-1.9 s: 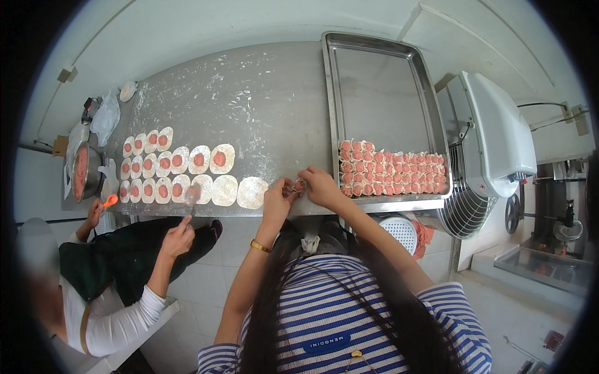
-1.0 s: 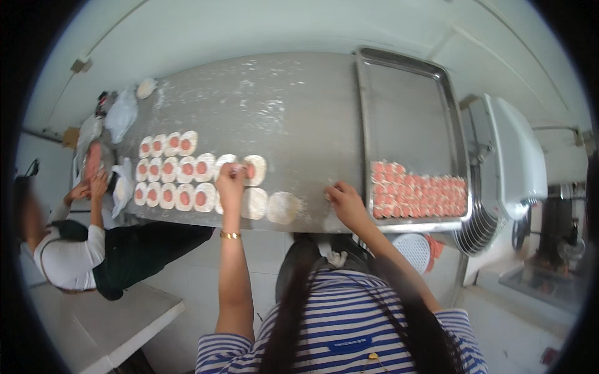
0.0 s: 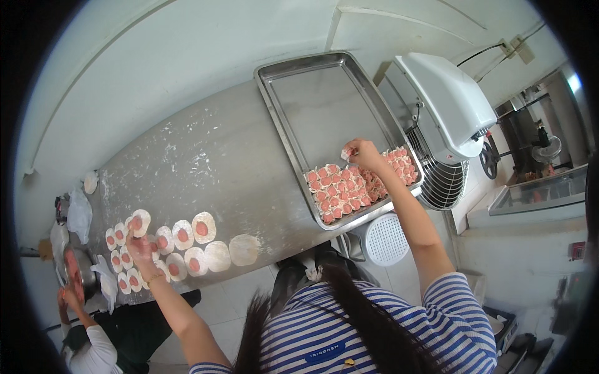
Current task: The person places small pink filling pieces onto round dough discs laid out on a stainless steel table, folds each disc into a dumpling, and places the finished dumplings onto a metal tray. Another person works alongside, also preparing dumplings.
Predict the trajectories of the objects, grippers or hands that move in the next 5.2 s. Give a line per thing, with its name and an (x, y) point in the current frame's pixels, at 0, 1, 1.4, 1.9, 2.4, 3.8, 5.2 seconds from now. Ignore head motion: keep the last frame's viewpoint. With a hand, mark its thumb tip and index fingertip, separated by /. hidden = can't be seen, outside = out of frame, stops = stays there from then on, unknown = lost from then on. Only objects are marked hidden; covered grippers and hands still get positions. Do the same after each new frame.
pink-filled dumpling: (347, 153) (338, 161) stops
dough disc with pink filling: (139, 223) (264, 219) (275, 217) (270, 224) (271, 229) (280, 230) (280, 228)
left hand: (130, 233)/(131, 225) (241, 227)/(245, 220) (252, 224)/(256, 215) (258, 229)/(259, 220) (264, 236)/(262, 227) (284, 233)/(277, 230) (285, 234)/(277, 226)
right hand: (348, 156)/(342, 150) (336, 162)/(328, 158) (333, 156)/(327, 150) (277, 212)/(274, 211) (279, 228)/(274, 219) (286, 223)/(281, 219) (289, 223)/(280, 218)

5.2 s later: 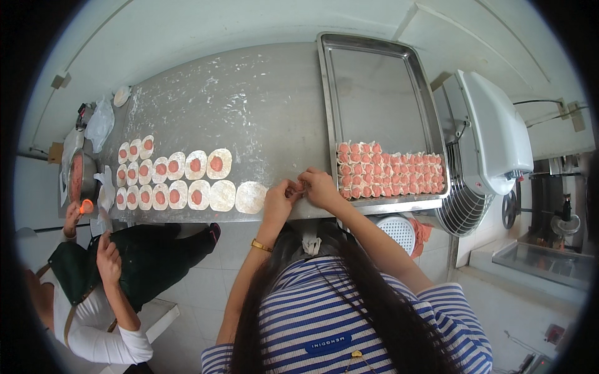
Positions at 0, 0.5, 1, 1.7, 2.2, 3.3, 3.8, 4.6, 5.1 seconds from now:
dough disc with pink filling: (297, 188) (300, 182) (295, 184) (382, 143) (382, 147) hidden hidden hidden hidden
dough disc with pink filling: (147, 146) (147, 146) (147, 146) (147, 146) (147, 146) (147, 146) (147, 146) (186, 134) (285, 152)
left hand: (299, 196)/(294, 186) (297, 189)/(293, 180) (296, 188)/(295, 181) (313, 189)/(311, 179) (306, 199)/(304, 189) (248, 186)/(243, 179) (147, 158)/(145, 161) (197, 133)/(199, 128) (276, 151)/(283, 142)
right hand: (307, 187)/(300, 180) (311, 180)/(305, 171) (306, 185)/(299, 179) (384, 143)/(378, 137) (386, 150)/(374, 142) (388, 135)/(376, 118) (371, 150)/(359, 137) (297, 139)/(289, 132) (306, 142)/(301, 142)

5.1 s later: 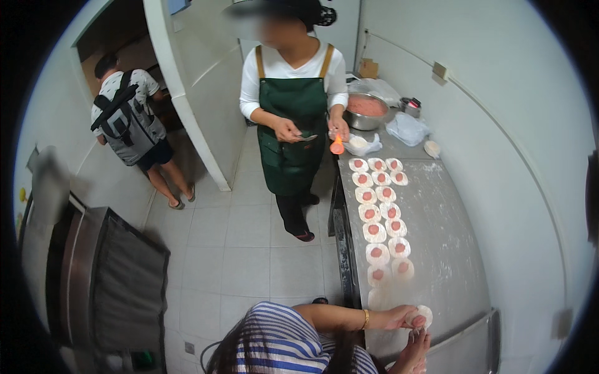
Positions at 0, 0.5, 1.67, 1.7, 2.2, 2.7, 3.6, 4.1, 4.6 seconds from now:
dough disc with pink filling: (419, 319) (392, 323) (408, 324) (407, 324) (394, 330) (389, 329) (391, 333) (393, 334) (395, 330)
left hand: (416, 311)/(423, 314) (384, 319)/(388, 316) (399, 321)/(402, 317) (398, 322)/(402, 317) (384, 329)/(391, 323) (381, 332)/(388, 328) (383, 334)/(389, 328) stops
right hand: (425, 331)/(422, 327) (395, 331)/(395, 330) (400, 333)/(407, 330) (400, 333)/(407, 330) (393, 335)/(399, 331) (388, 335)/(391, 333) (390, 338)/(395, 332) (392, 338)/(396, 334) (394, 339)/(400, 332)

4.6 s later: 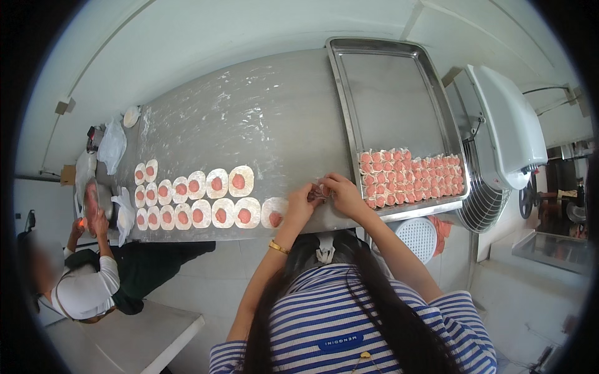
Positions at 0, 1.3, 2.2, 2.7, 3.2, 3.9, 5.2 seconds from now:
dough disc with pink filling: (318, 193) (332, 183) (412, 146) (402, 154) (409, 151) hidden hidden
dough disc with pink filling: (151, 170) (155, 173) (191, 171) (287, 193) (319, 191) (329, 190) (305, 193)
left hand: (320, 198)/(318, 190) (154, 177)/(152, 184) (180, 182)/(185, 173) (265, 202)/(269, 190) (294, 195)/(299, 186) (309, 186)/(315, 174) (298, 195)/(295, 188)
right hand: (331, 190)/(323, 183) (336, 196)/(327, 184) (413, 151)/(408, 144) (407, 159)/(398, 153) (417, 153)/(401, 146) (371, 158)/(364, 147) (321, 192)/(317, 184)

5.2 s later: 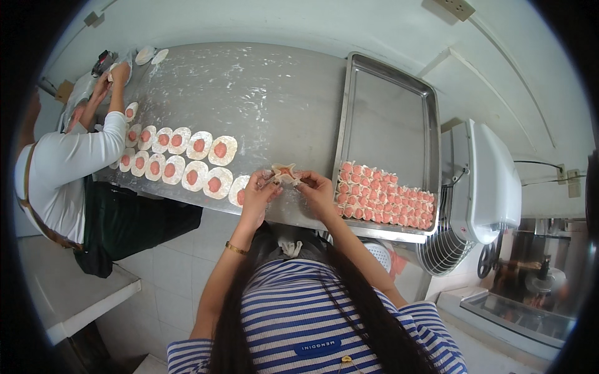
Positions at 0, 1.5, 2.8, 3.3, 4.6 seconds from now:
dough disc with pink filling: (284, 175) (290, 192) (291, 192) (293, 194) (395, 168)
left hand: (273, 181)/(272, 173) (290, 199)/(285, 191) (291, 199)/(286, 191) (289, 199)/(285, 189) (259, 201)/(260, 193)
right hand: (295, 186)/(294, 177) (301, 194)/(295, 185) (299, 194)/(297, 188) (301, 192)/(298, 186) (390, 171)/(392, 160)

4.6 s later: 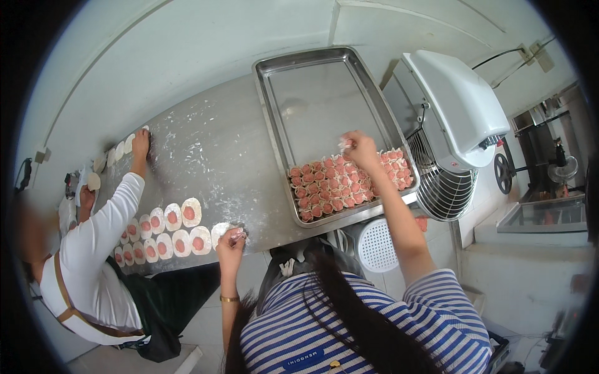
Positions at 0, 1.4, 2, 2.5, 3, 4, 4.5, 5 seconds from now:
dough disc with pink filling: (345, 145) (370, 138) (367, 174) (378, 155) (355, 153) hidden hidden hidden
dough disc with pink filling: hidden (110, 216) (110, 216) (136, 234) (168, 252) (250, 219) (252, 222) (256, 224)
left hand: (242, 239)/(239, 232) (156, 235)/(154, 233) (107, 158)/(107, 158) (137, 181)/(138, 180) (160, 223)/(162, 214) (236, 229)/(239, 218) (242, 228)/(241, 221) (251, 234)/(247, 223)
right hand: (343, 151)/(338, 139) (375, 144)/(361, 133) (375, 188)/(367, 176) (382, 164)/(375, 152) (368, 151)/(351, 145) (344, 145)/(335, 140) (261, 209)/(260, 207) (267, 221)/(262, 215)

